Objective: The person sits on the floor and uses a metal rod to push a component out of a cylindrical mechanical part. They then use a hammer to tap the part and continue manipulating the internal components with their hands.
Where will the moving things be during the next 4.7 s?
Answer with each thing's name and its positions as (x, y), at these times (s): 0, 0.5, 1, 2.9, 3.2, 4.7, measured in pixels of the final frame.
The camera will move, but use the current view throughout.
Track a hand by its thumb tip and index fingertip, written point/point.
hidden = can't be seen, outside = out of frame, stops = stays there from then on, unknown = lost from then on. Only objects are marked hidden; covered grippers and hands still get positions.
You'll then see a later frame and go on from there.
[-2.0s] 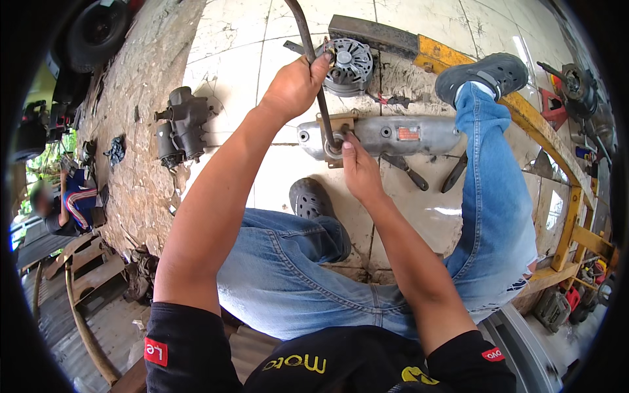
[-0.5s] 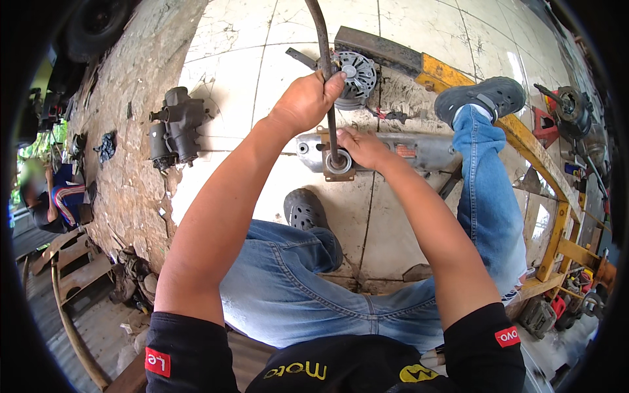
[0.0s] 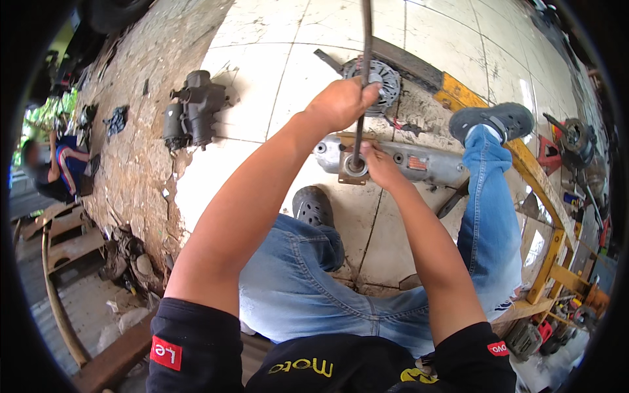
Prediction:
long bent metal rod: (367, 64) (386, 78) (387, 77) (370, 67) (370, 67) (341, 59)
folded brown sandpaper: (369, 144) hidden hidden (334, 116) (295, 141) (331, 154)
silver engine valve cover: (391, 162) (406, 169) (406, 169) (398, 184) (391, 168) (369, 154)
left hand: (381, 86)/(360, 96) (397, 94)/(379, 104) (398, 96)/(382, 107) (346, 102)/(339, 102) (302, 136)/(295, 133) (336, 156)/(336, 147)
right hand: (364, 144)/(356, 149) (385, 141)/(380, 158) (381, 146)/(375, 157) (390, 143)/(388, 134) (370, 184)/(385, 157) (365, 62)/(368, 61)

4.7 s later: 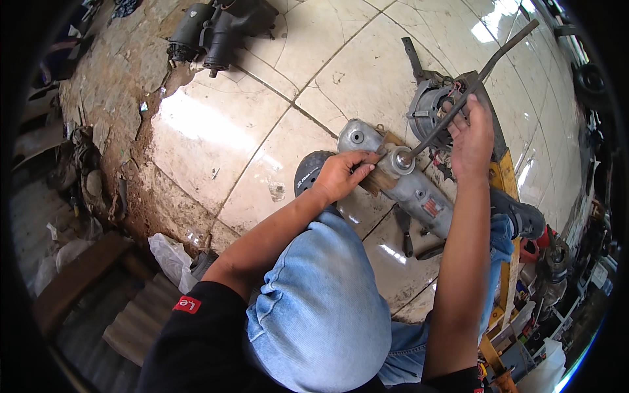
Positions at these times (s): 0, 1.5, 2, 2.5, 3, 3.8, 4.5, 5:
long bent metal rod: (468, 95) (479, 118) (477, 116) (476, 115) (471, 115) stops
folded brown sandpaper: (368, 160) (392, 168) (399, 161) (391, 170) (399, 170) (391, 170) (397, 159) (398, 156)
silver engine valve cover: (406, 184) (406, 195) stops
left hand: (373, 167)/(376, 156) (376, 201)/(389, 164) (376, 199)/(395, 159) (370, 205)/(387, 167) (371, 193)/(397, 163) (363, 184)/(389, 166) (372, 186)/(384, 172) (376, 194)/(390, 174)
right hand: (471, 105)/(467, 100) (482, 116)/(464, 122) (478, 115)/(461, 120) (477, 114)/(461, 118) (474, 114)/(456, 117) (473, 113)/(455, 116) stops

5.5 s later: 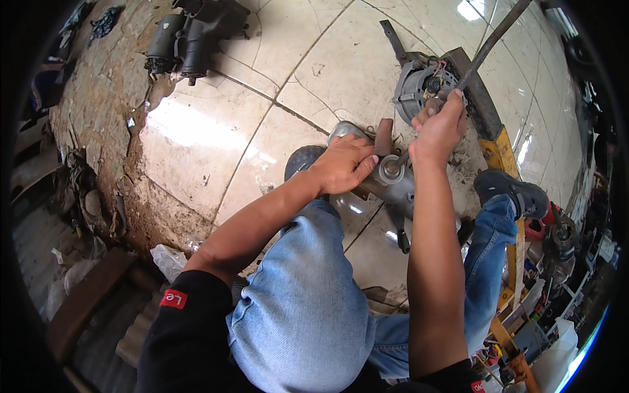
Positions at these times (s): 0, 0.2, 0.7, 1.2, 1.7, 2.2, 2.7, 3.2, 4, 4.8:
folded brown sandpaper: (383, 138) (342, 136) (384, 160) (383, 157) (384, 156) (384, 151) (388, 155) (386, 157) (380, 149) (396, 89)
silver engine valve cover: (397, 183) (398, 185) (398, 184) (399, 187) (401, 189) (399, 190) (401, 191) (401, 192) (400, 194) (410, 212)
left hand: (372, 165)/(368, 161) (350, 157)/(343, 157) (370, 177)/(389, 148) (368, 181)/(389, 149) (358, 188)/(388, 155) (360, 184)/(391, 148) (354, 194)/(383, 155) (360, 196)/(386, 155) (368, 195)/(374, 155) (379, 106)/(372, 90)
right hand: (458, 92)/(439, 95) (459, 92)/(441, 96) (459, 92)/(441, 97) (456, 91)/(438, 96) (452, 88)/(431, 94) (449, 84)/(434, 89) (448, 88)/(434, 92) (450, 88)/(433, 94) (450, 89)/(436, 94) (461, 116)/(443, 106)

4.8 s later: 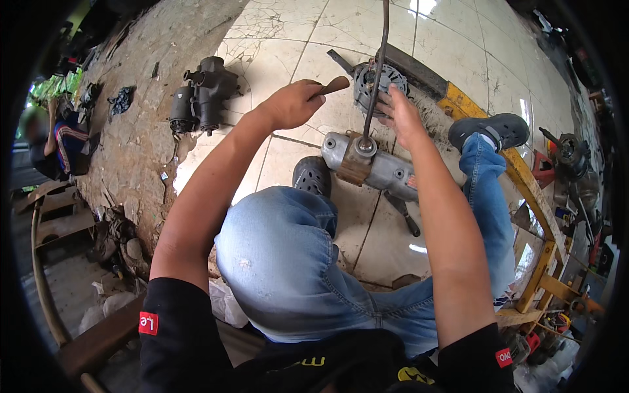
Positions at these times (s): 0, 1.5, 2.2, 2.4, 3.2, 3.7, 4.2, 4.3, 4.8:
long bent metal rod: (381, 61) (376, 57) (418, 74) (400, 73) (390, 73) (384, 72) (385, 75) (384, 74) (372, 72)
folded brown sandpaper: (332, 87) (444, 199) (435, 191) (428, 188) (444, 183) (397, 167) (375, 149) (371, 147) (364, 142)
silver engine valve cover: (384, 170) (394, 175) (399, 174) (395, 174) (385, 175) (383, 174) (389, 172) (388, 172) (394, 174)
left hand: (323, 101)/(320, 96) (381, 62)/(363, 68) (421, 76)/(408, 89) (408, 76)/(395, 96) (397, 69)/(389, 94) (392, 66)/(387, 93) (394, 70)/(389, 99) (393, 69)/(388, 98) (380, 65)/(379, 94)
right hand: (390, 85)/(383, 89) (452, 202)/(454, 200) (440, 195)/(441, 189) (436, 193)/(437, 191) (449, 190)/(452, 190) (404, 176)/(404, 165) (386, 169)/(364, 152) (381, 162)/(358, 150) (379, 163)/(348, 148)

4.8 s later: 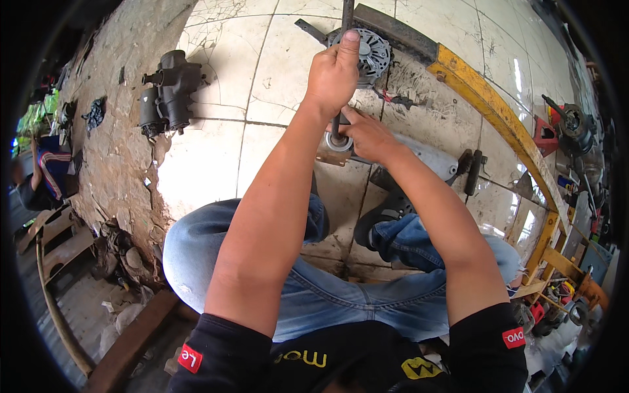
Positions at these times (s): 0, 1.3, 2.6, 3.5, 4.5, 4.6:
folded brown sandpaper: (346, 119) (355, 129) (357, 128) (357, 142) (353, 126) (354, 128)
right hand: (366, 140)/(329, 128) (379, 158)/(347, 136) (360, 161)/(344, 125) (345, 177)/(350, 136) (365, 154)/(343, 135) (366, 156)/(344, 135)

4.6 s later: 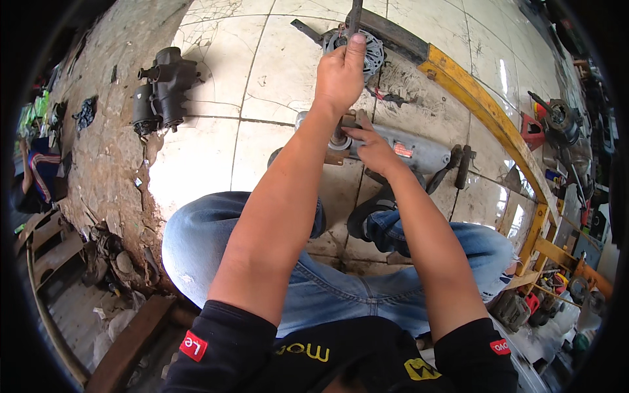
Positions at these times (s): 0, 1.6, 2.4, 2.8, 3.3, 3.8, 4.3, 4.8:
folded brown sandpaper: (350, 123) (359, 123) (357, 141) (355, 138) (357, 148) (348, 148) (340, 148) (339, 149)
left hand: (360, 34)/(358, 67) (364, 35)/(363, 67) (356, 36)/(356, 64) (347, 36)/(353, 65) (356, 34)/(360, 65) stops
right hand: (362, 150)/(339, 130) (343, 158)/(355, 119) (342, 171)/(352, 133) (344, 168)/(348, 130) (370, 174)/(356, 152) (343, 166)/(324, 144) (349, 173)/(331, 156) (355, 175)/(335, 157)

